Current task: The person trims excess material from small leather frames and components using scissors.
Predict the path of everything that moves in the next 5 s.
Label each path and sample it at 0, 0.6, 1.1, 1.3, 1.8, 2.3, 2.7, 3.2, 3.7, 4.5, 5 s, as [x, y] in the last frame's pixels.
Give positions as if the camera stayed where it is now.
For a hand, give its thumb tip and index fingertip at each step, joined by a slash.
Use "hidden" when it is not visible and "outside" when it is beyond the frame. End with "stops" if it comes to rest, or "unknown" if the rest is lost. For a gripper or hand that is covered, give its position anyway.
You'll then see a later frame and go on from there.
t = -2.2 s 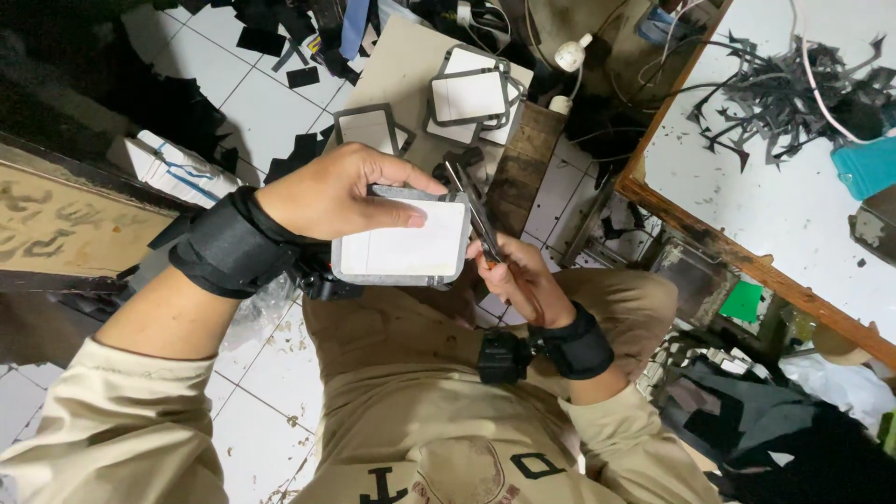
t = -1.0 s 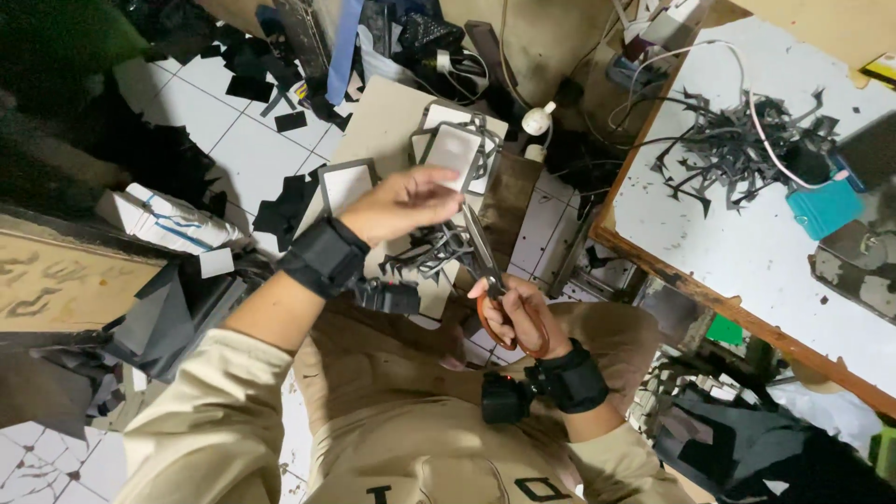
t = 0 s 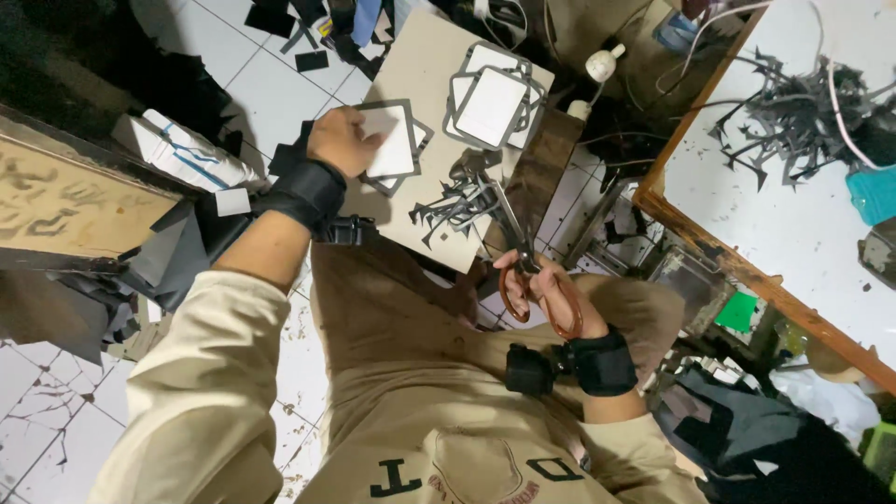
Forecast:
orange-handled scissors: [525, 256] [520, 258] [511, 253] [511, 254] [509, 261] [522, 262] [527, 236] [509, 230] [516, 234] [493, 255] [475, 277]
white card with gray leather frame: [385, 139] [381, 140] [391, 139] [391, 142] [391, 143] [409, 139] [476, 164] [532, 221] [513, 218] [444, 224] [416, 213]
left hand: [387, 132]/[371, 118] [383, 150]/[336, 119] [395, 157]/[340, 119] [395, 157]/[338, 122] [392, 155]/[334, 124] [378, 144]/[359, 143] [395, 160]/[394, 154] [427, 210]/[425, 204] [413, 208]/[409, 199] [399, 183]/[376, 128] [380, 159]/[346, 107]
right hand: [552, 271]/[499, 265] [537, 270]/[494, 263] [523, 266]/[487, 261] [520, 265]/[487, 263] [517, 272]/[487, 264] [528, 275]/[496, 266] [532, 250]/[497, 234] [506, 242]/[494, 185] [520, 254]/[487, 228] [500, 270]/[467, 257] [497, 303]/[439, 276]

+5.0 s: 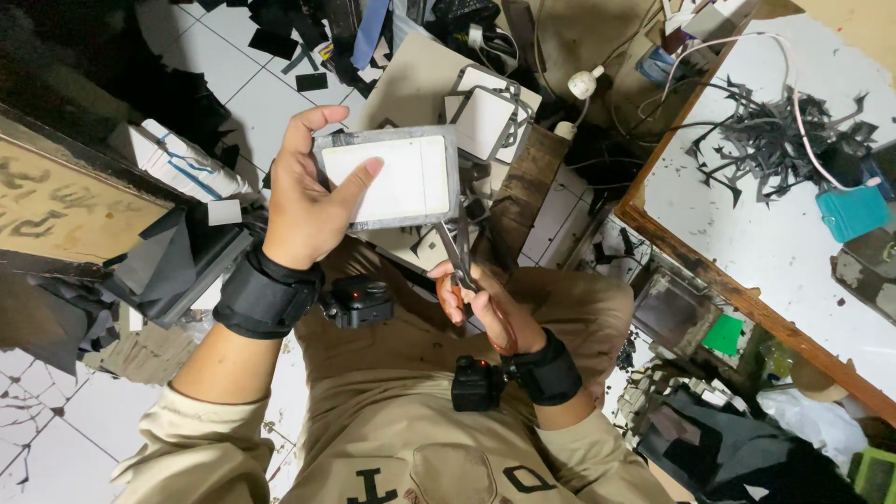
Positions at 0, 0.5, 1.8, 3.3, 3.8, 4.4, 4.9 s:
orange-handled scissors: [463, 276] [479, 258] [489, 259] hidden [540, 224] [517, 227] [500, 209]
white card with gray leather frame: [388, 178] [409, 197] [412, 222] hidden [456, 200] [451, 213] [420, 148]
left hand: [375, 161]/[343, 112] [397, 187]/[372, 136] [403, 204]/[395, 139] unknown
right hand: [483, 300]/[429, 276] [481, 278]/[449, 252] [496, 278]/[466, 260] unknown

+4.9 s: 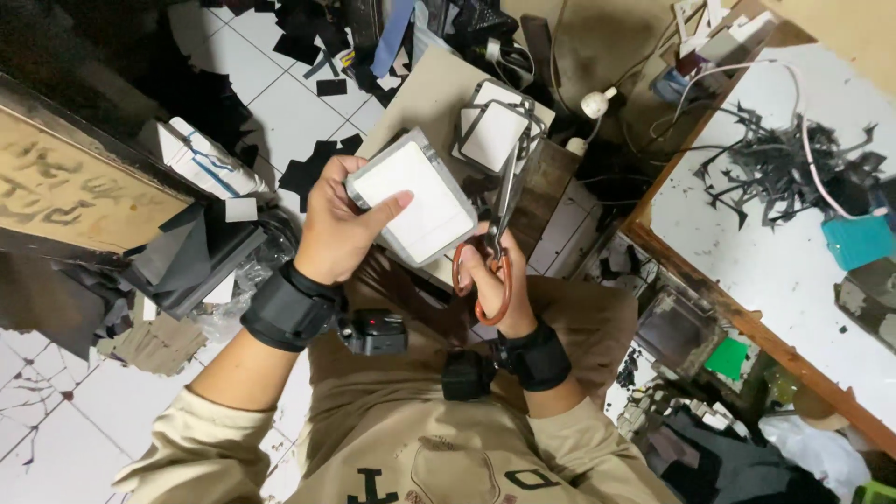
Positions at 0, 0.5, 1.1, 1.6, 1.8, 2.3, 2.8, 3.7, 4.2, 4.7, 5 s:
orange-handled scissors: [494, 241] [456, 238] [452, 240] [459, 249] [456, 242] [467, 215] [451, 224] [458, 235] [466, 244] [524, 231] [500, 240]
white card with gray leather frame: [412, 199] [401, 236] [392, 239] [371, 219] [368, 217] [394, 227] [374, 208] [375, 214] [370, 194] [429, 93] [460, 94]
left hand: [404, 197]/[379, 175] [395, 222]/[374, 184] [388, 226]/[371, 183] [367, 203]/[353, 161] [369, 201]/[360, 169] [386, 228]/[374, 183] [340, 214]/[331, 184] [343, 216]/[336, 182] [344, 182]/[344, 141] [404, 101]/[382, 85] [474, 203]/[474, 164]
right hand: [469, 248]/[472, 236] [447, 251]/[430, 213] [452, 257]/[432, 234] [464, 273]/[443, 259] [464, 269]/[442, 260] [433, 228]/[434, 220] [459, 235]/[425, 220] [457, 250]/[439, 240] [469, 264]/[448, 257] [534, 247]/[498, 240] [518, 254]/[483, 255]

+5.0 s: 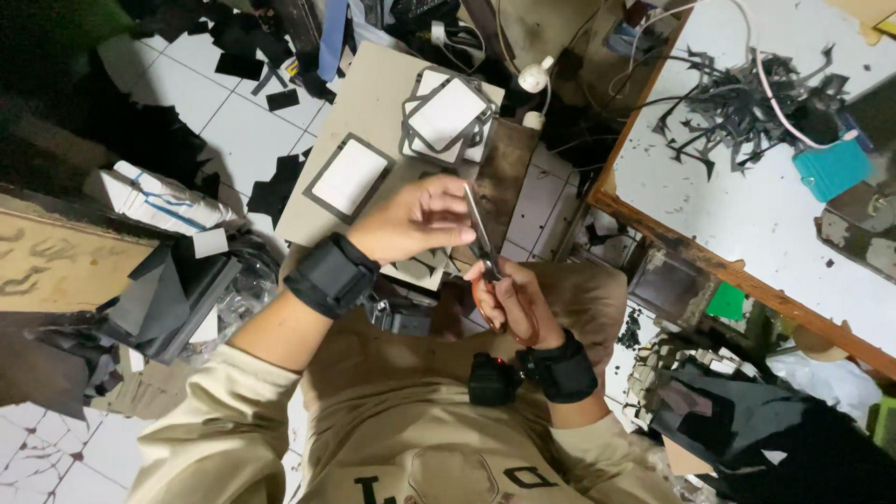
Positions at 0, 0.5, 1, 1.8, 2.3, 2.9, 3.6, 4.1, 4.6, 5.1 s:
orange-handled scissors: [489, 263] [487, 285] [503, 269] [493, 256] [474, 239] [479, 246] [481, 244] [492, 232] [468, 243] [463, 245]
white card with gray leather frame: [349, 176] [349, 176] [362, 173] [352, 174] [419, 215] [423, 222] [378, 201] [425, 214] [387, 204] [385, 208]
left hand: [464, 224]/[466, 185] [426, 206]/[427, 199] [368, 193]/[356, 185] [348, 194]/[320, 182] [390, 239]/[385, 216] [394, 244]/[389, 222] [348, 209]/[343, 184] [387, 235]/[383, 204] [387, 225]/[383, 203] [389, 231]/[384, 213]
right hand: [506, 278]/[472, 278] [512, 300]/[461, 297] [528, 282]/[477, 276] [504, 272]/[464, 265] [475, 250]/[449, 222] [472, 259]/[457, 210] [482, 267]/[458, 255] [456, 234]/[457, 223] [465, 247]/[442, 237] [458, 257]/[440, 220]

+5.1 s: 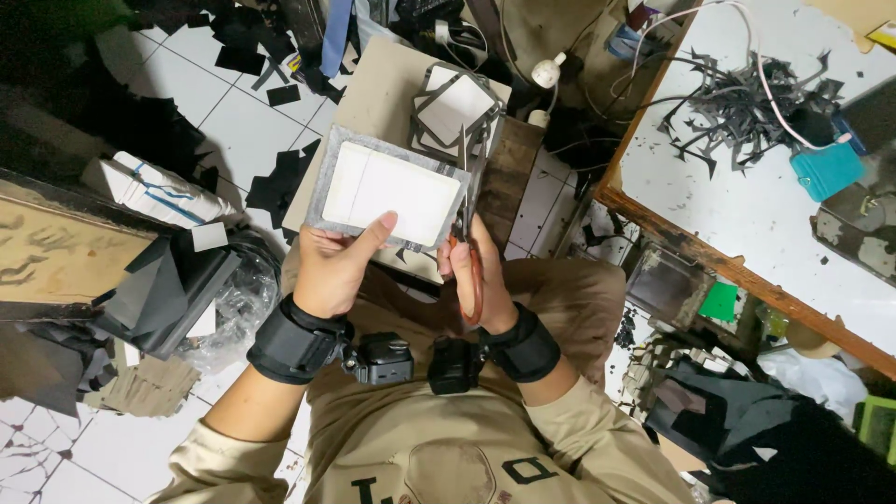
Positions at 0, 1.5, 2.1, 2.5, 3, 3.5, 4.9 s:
orange-handled scissors: [463, 234] [471, 228] [472, 234] [478, 241] [483, 240] [464, 237] [465, 255]
white card with gray leather frame: [388, 193] [408, 216] [408, 217] [389, 195] [405, 239] [389, 210] [373, 212]
left hand: [389, 219]/[384, 201] [388, 217]/[398, 206] [393, 219]/[401, 205] [372, 193]/[370, 181] [394, 219]/[393, 196] [371, 215]/[358, 186] [355, 214]/[345, 174]
right hand: [459, 245]/[439, 209] [472, 241]/[446, 223] [470, 251]/[451, 231] [480, 260]/[454, 247] [466, 247]/[453, 241] [459, 244]/[441, 247] [468, 275]/[445, 260]

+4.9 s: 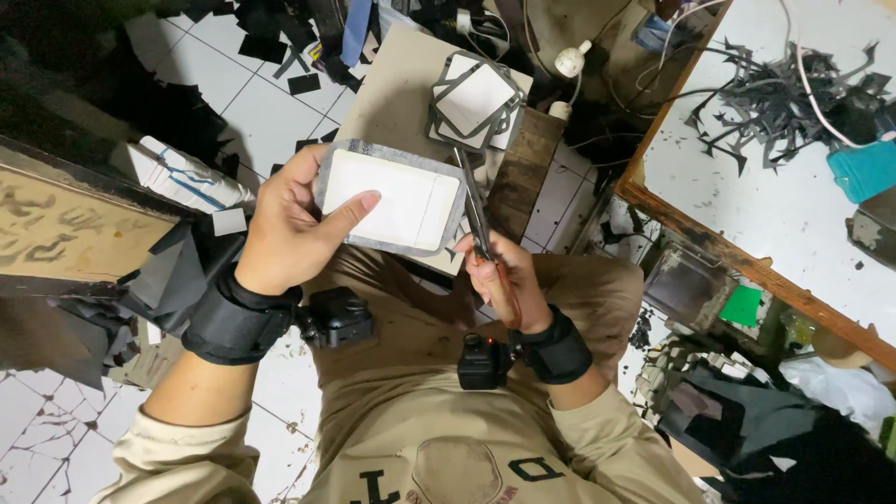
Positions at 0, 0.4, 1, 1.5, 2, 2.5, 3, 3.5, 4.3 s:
orange-handled scissors: [482, 245] [485, 255] [517, 250] [547, 259] [521, 267] [643, 252] [812, 230] [791, 195] [771, 211]
white card with gray leather frame: [391, 199] [381, 194] [390, 178] [455, 103] stops
small bunch of dark leather trimmings: hidden [469, 200] [469, 200] [469, 200] [469, 200] [469, 200] [469, 200] [469, 200] [438, 207]
left hand: [372, 199]/[363, 158] [367, 188]/[361, 144] [377, 167]/[367, 137] [500, 181]/[487, 131] [485, 235]/[487, 228] [421, 169]/[421, 167] [385, 194]/[387, 199] [376, 192]/[383, 198] [402, 210]/[412, 215]
right hand: [483, 264]/[461, 249] [490, 282]/[466, 266] [523, 268]/[491, 264] [558, 270]/[518, 269] [544, 280]/[487, 279] [609, 255]/[622, 237] [788, 238]/[813, 235] [732, 208]/[768, 190] [434, 244]/[426, 198]

